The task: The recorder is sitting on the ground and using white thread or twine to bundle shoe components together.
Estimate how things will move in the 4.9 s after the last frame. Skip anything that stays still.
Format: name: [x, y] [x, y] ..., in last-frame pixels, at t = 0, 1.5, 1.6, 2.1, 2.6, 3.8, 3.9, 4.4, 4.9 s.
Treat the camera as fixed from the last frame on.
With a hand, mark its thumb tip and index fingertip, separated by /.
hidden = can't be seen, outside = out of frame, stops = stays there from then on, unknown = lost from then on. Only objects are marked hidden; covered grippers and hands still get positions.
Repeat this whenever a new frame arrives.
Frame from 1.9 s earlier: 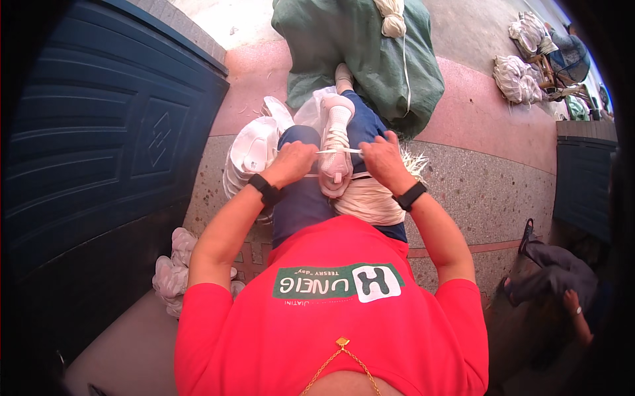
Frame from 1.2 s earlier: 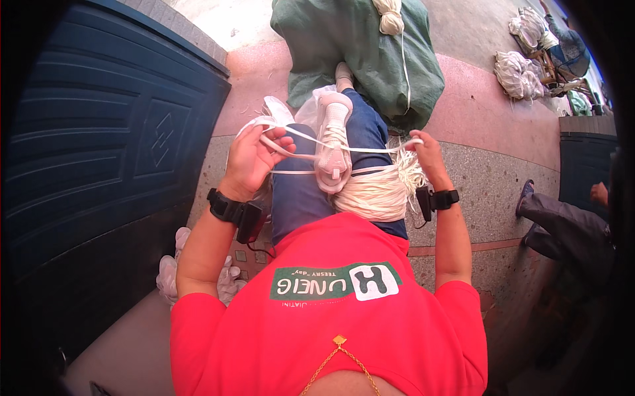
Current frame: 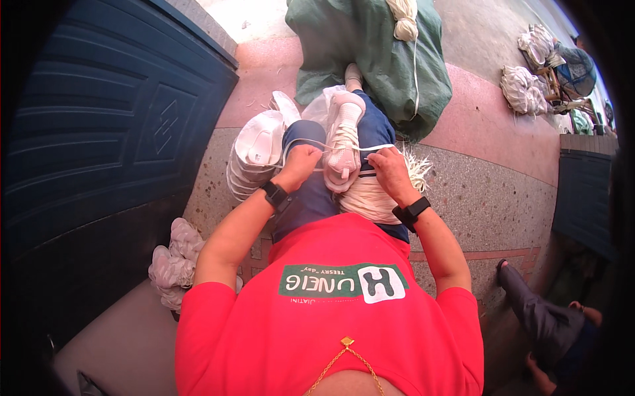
white shoelace: [344, 143] [348, 144] [346, 144] [342, 142] [343, 141] [360, 150] [361, 149] [344, 139] [357, 145]
left hand: [321, 153]/[322, 160] [333, 156]/[326, 148] [330, 157]/[323, 147] [324, 156]/[319, 148] [325, 153]/[324, 151] [325, 143]/[321, 143] [326, 144]/[324, 146] [326, 145]/[323, 150] [323, 143]/[324, 140]
right hand: [372, 164]/[370, 164] [369, 161]/[370, 162] [368, 158]/[371, 162] [356, 159]/[357, 161] [359, 159]/[363, 158] [501, 99]/[488, 89] [457, 91]/[449, 89] [336, 156]/[340, 156] [470, 132]/[467, 149]

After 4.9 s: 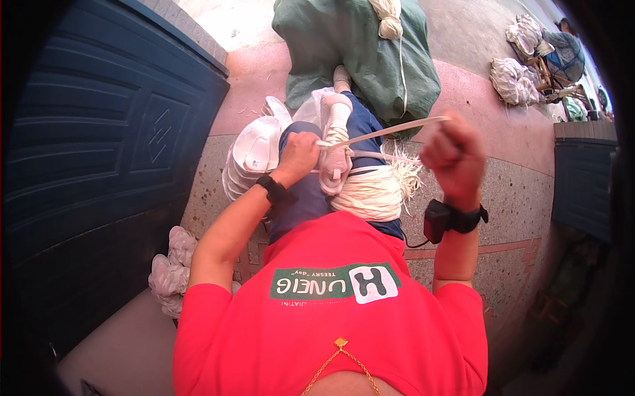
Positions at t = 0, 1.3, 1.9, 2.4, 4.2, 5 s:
white shoelace: [342, 142] [369, 134] [340, 145] [339, 146] [334, 144] [334, 139]
left hand: [314, 144]/[314, 141] [341, 161]/[341, 163] [255, 114]/[258, 116] [313, 158]/[313, 161] [320, 155]/[316, 157] [320, 160]/[318, 160]
right hand: [452, 121]/[451, 138] [465, 95]/[464, 119] [377, 148]/[374, 148] [358, 158]/[358, 161] [352, 161]/[358, 162] [350, 161]/[349, 161]

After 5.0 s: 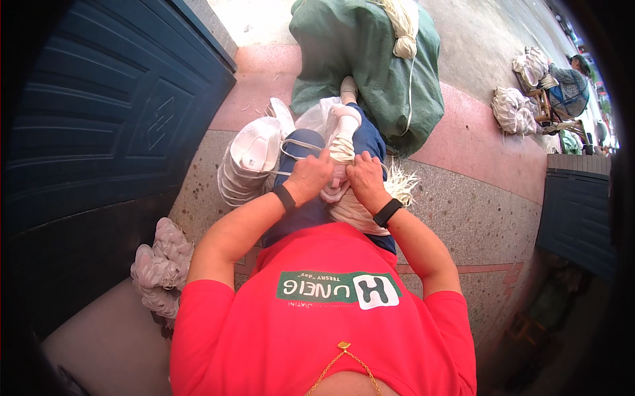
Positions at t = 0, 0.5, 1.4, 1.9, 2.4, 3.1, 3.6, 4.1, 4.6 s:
pale pink shoe upper: [256, 145] [256, 145] [250, 140] [277, 136] [318, 147] [334, 154] stops
stack of shoe uppers: [244, 176] [244, 176] [244, 176] [244, 176] [244, 176] [244, 176] [244, 176] [244, 176] [248, 160]
left hand: [324, 170]/[322, 169] [353, 130]/[351, 128] [230, 135]/[226, 137] [241, 128]/[241, 135] [282, 157]/[285, 157] [306, 165]/[301, 165] [318, 176]/[312, 169] [283, 163]/[273, 140] [242, 177]/[238, 180]
right hand: [353, 173]/[352, 174] [358, 125]/[360, 124] [380, 162]/[379, 159] [261, 167]/[258, 159] [349, 169]/[339, 165] [350, 178]/[345, 179] [346, 178]/[354, 163] [342, 179]/[340, 163] [327, 178]/[325, 169]

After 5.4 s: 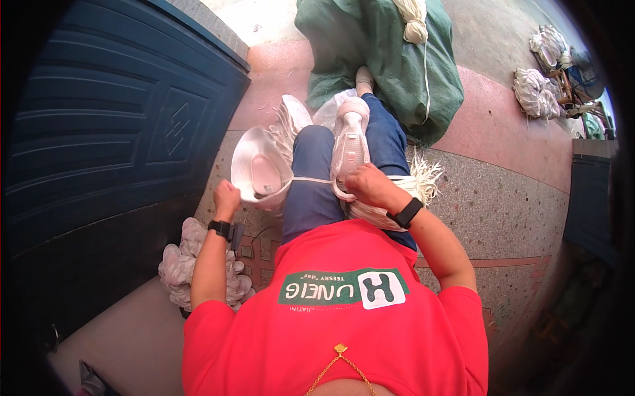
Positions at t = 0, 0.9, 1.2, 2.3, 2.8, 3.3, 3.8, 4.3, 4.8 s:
white shoelace: hidden [352, 130] [354, 136] [389, 130] [352, 134] [357, 136] [359, 135] [356, 134] [351, 132]
left hand: [235, 190]/[235, 192] [329, 136]/[329, 139] [335, 142]/[333, 141] [361, 123]/[358, 135] [341, 126]/[338, 123] [352, 138]/[346, 130] [355, 136]/[347, 129] [353, 135]/[346, 129] [338, 139]/[340, 138]
right hand: [350, 189]/[351, 186] [358, 134]/[359, 132] [376, 141]/[375, 141] [434, 145]/[432, 143] [371, 138]/[370, 140] [371, 140]/[369, 138] [370, 140]/[370, 138] [364, 136]/[362, 133] [362, 133]/[357, 126]

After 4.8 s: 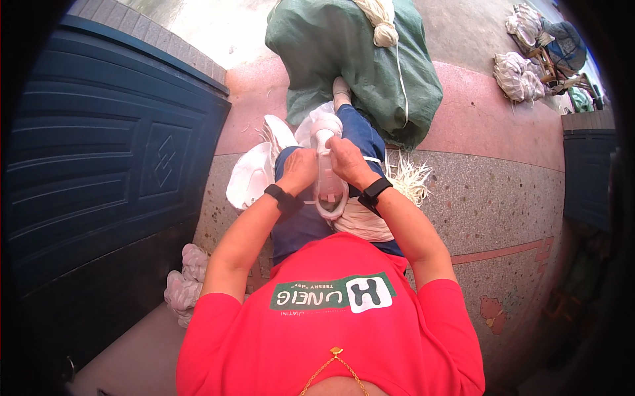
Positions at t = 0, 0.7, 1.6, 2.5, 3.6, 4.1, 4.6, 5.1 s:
left hand: [313, 159]/[316, 158] [321, 158]/[315, 156] [127, 184]/[126, 182] [307, 157]/[309, 161] [308, 154]/[309, 162] [310, 155]/[313, 164] [321, 168]/[312, 162] [313, 167]/[313, 162]
right hand: [335, 152]/[329, 145] [331, 151]/[329, 146] [543, 179]/[543, 174] [346, 161]/[345, 160] [339, 158]/[342, 156] [340, 158]/[342, 157] [338, 164]/[342, 159] [340, 159]/[338, 156]

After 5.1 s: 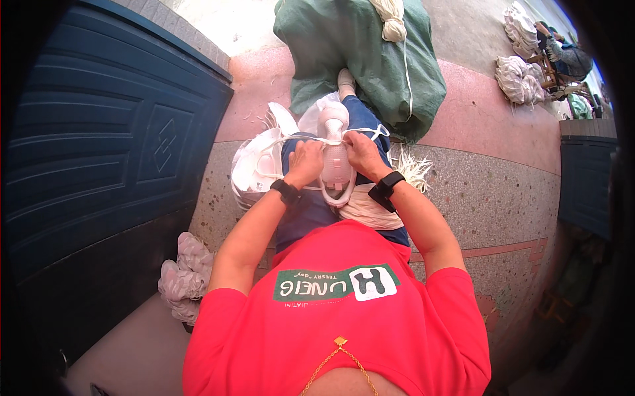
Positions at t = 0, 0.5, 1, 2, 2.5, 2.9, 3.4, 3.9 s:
left hand: [321, 152]/[321, 148] [331, 150]/[330, 145] [338, 149]/[334, 148] [340, 149]/[337, 146] [318, 155]/[313, 152] [319, 149]/[322, 148] [340, 150]/[337, 151] [343, 143]/[342, 141]
right hand: [348, 145]/[347, 143] [349, 145]/[349, 141] [349, 137]/[346, 133] [346, 145]/[346, 139] [333, 167]/[334, 164] [326, 153]/[328, 153] [351, 144]/[349, 148] [346, 135]/[337, 134]

